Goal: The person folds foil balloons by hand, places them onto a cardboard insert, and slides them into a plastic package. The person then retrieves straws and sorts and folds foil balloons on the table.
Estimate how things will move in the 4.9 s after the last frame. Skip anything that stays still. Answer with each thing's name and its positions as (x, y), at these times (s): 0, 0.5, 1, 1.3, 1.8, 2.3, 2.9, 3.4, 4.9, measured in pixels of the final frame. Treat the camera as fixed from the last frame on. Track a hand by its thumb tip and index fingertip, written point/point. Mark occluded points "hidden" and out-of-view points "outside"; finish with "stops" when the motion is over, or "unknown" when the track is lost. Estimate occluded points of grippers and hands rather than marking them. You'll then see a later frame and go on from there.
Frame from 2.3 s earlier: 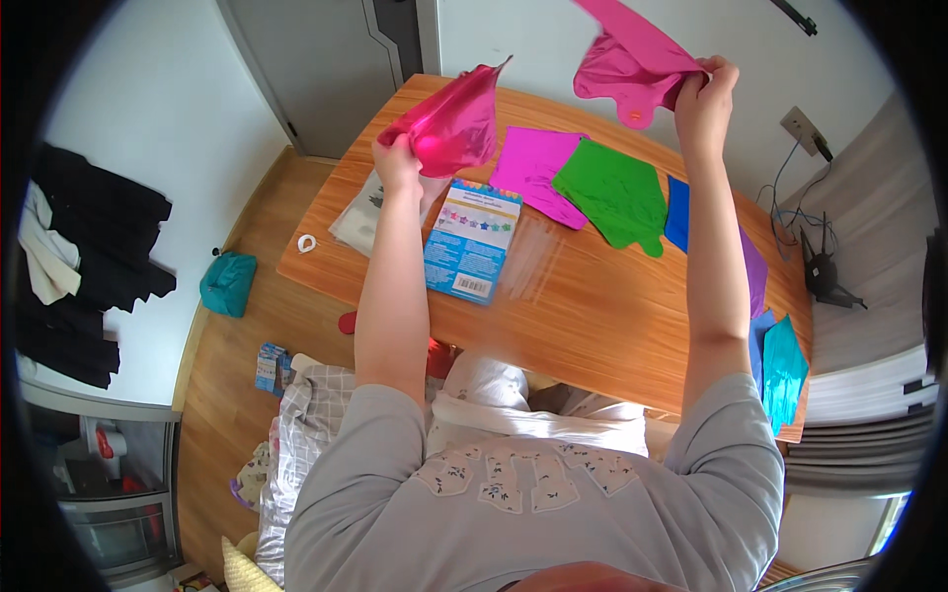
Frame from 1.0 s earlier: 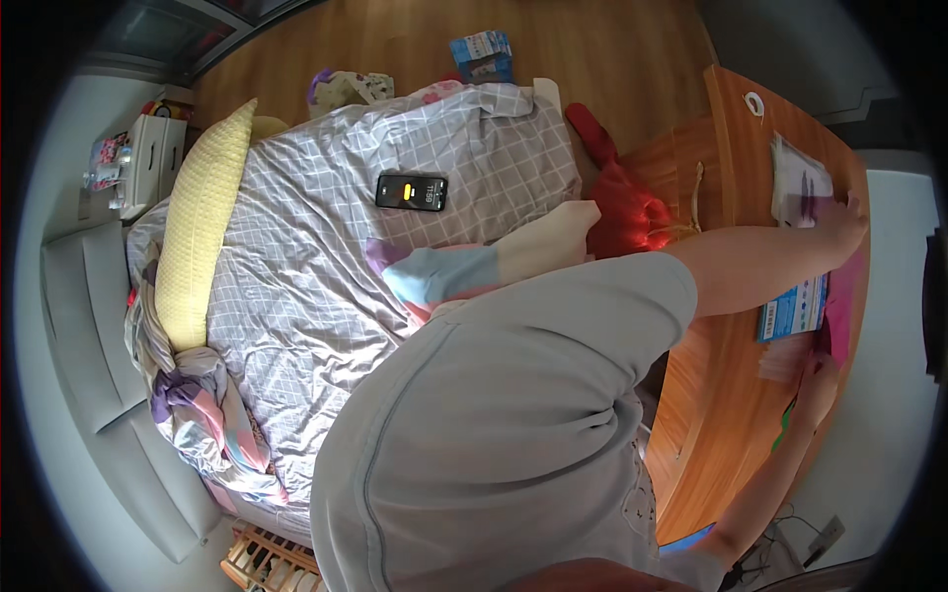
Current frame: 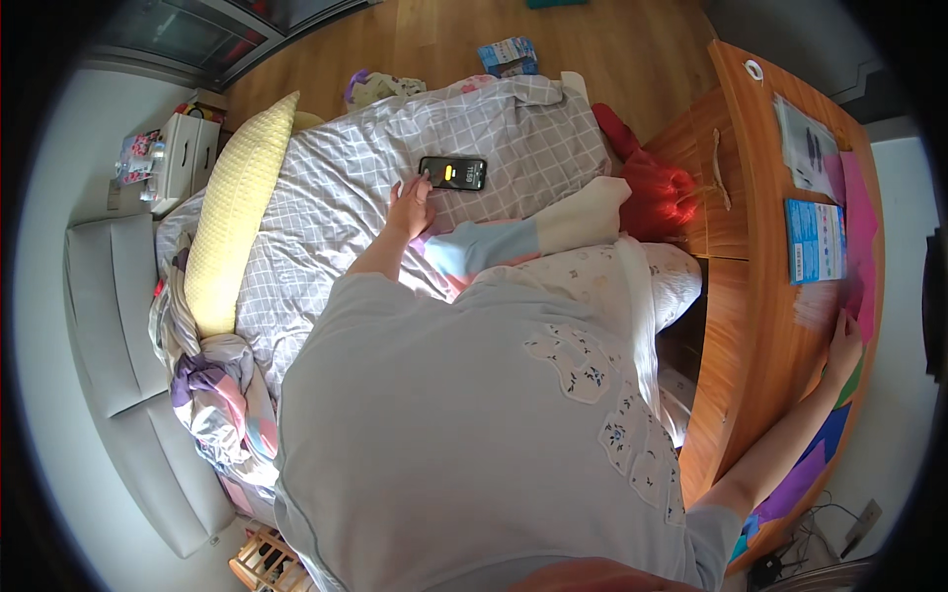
pink foil balloon: (858, 207) (858, 207) (858, 207) (858, 207) (903, 254) hidden hidden hidden hidden
bunch of foil balloons with a pink one on top: (855, 300) (854, 295) (862, 290) (872, 297) (883, 327) (908, 368) (858, 315) (894, 448) (852, 398)
magenta foil balloon: hidden hidden hidden (879, 333) (902, 358) (912, 388) (889, 301) (880, 250) (888, 319)
left hand: (431, 205)/(430, 184) (438, 204)/(430, 180) (440, 167)/(429, 147) (613, 124)/(614, 102) (867, 243)/(871, 206) (848, 275)/(845, 245) (873, 275)/(870, 270) (860, 205)/(863, 197) (857, 344)/(854, 326)
right hand: (844, 311)/(846, 312) (842, 304)/(846, 306) (853, 305)/(855, 307) (869, 326)/(869, 328) (887, 352)/(883, 355) (900, 375)/(901, 378) (882, 316)/(879, 315) (899, 460)/(903, 461) (849, 374)/(844, 374)

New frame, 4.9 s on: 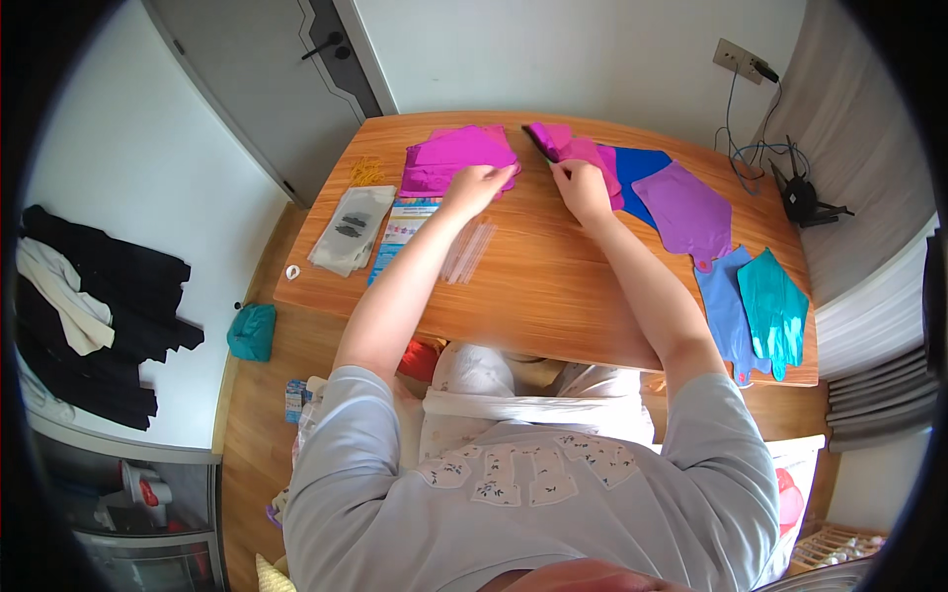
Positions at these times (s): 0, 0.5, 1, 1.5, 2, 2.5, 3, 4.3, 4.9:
bunch of foil balloons with a pink one on top: (581, 157) (560, 154) (556, 166) (540, 145) (688, 111) (746, 105) (658, 193) (688, 201) (619, 182)
green foil balloon: hidden (519, 153) (516, 153) (532, 183) (505, 153) (483, 164) (519, 162) (534, 181) (534, 181)
dark blue foil balloon: (638, 176) (638, 176) (638, 176) (638, 176) (638, 176) (638, 176) (638, 176) (622, 170) (613, 197)
left hand: (515, 171)/(508, 168) (525, 163)/(527, 165) (521, 163)/(516, 164) (511, 167)/(507, 167) (439, 142)/(435, 136) (444, 171)/(435, 143) (473, 172)/(458, 144) (594, 196)/(594, 194) (597, 198)/(602, 191)
right hand: (553, 171)/(557, 173) (532, 182)/(536, 172) (526, 190)/(530, 172) (542, 165)/(549, 167) (746, 102)/(746, 99) (733, 165)/(722, 142) (669, 237)/(652, 215) (675, 220)/(666, 215) (626, 220)/(631, 210)

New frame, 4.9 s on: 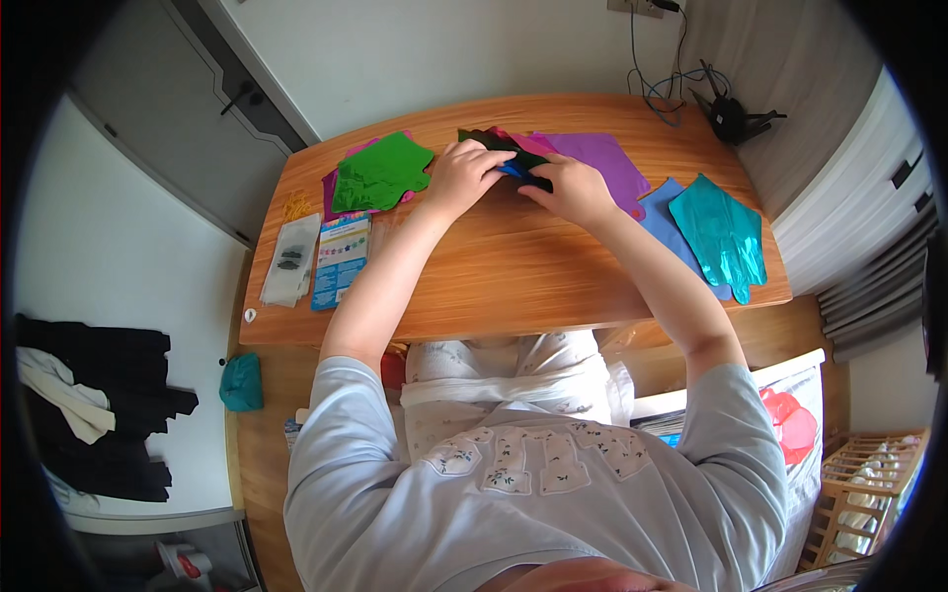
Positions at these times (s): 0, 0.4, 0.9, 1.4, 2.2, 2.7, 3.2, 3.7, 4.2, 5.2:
bunch of foil balloons with a pink one on top: (515, 151) (531, 136) (643, 88) (593, 172) (586, 173) (568, 186) (585, 190) (635, 147) (584, 217) (722, 218)
dark blue foil balloon: (512, 167) (521, 181) (367, 135) (374, 170) stops
purple foil balloon: (600, 164) (600, 164) (600, 164) (600, 164) (546, 195) (537, 225) (549, 232) (509, 316) (350, 109) (405, 183)
left hand: (500, 173)/(502, 165) (466, 152)/(460, 151) (322, 156)/(317, 154) (354, 207)/(352, 197) (535, 217)/(541, 209) (517, 202)/(522, 192) (510, 232)/(521, 206) (441, 331)/(464, 318) (290, 149)/(296, 131) (501, 242)/(512, 214)
right hand: (531, 186)/(536, 174) (558, 155)/(566, 155) (658, 77)/(664, 70) (610, 204)/(592, 193) (595, 201)/(583, 188) (537, 225)/(534, 210) (549, 198)/(553, 192) (648, 101)/(647, 93) (589, 274)/(583, 264) (706, 253)/(708, 238)

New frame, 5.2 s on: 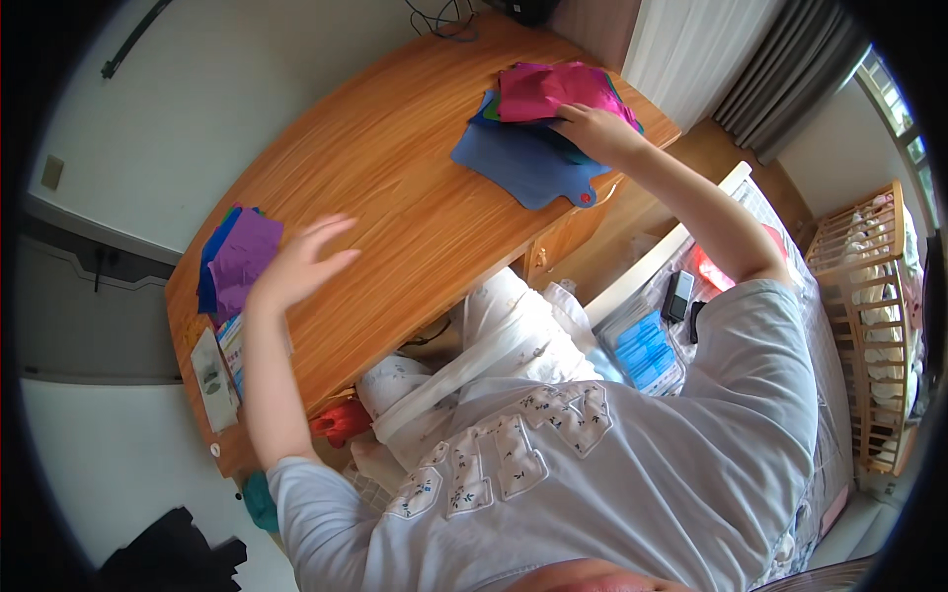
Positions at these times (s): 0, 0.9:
bunch of foil balloons with a pink one on top: (560, 96) (479, 143)
teal foil balloon: (495, 111) (517, 192)
left hand: (352, 255)/(351, 222) (482, 168)/(490, 173)
right hand: (563, 138)/(557, 123) (502, 176)/(505, 165)

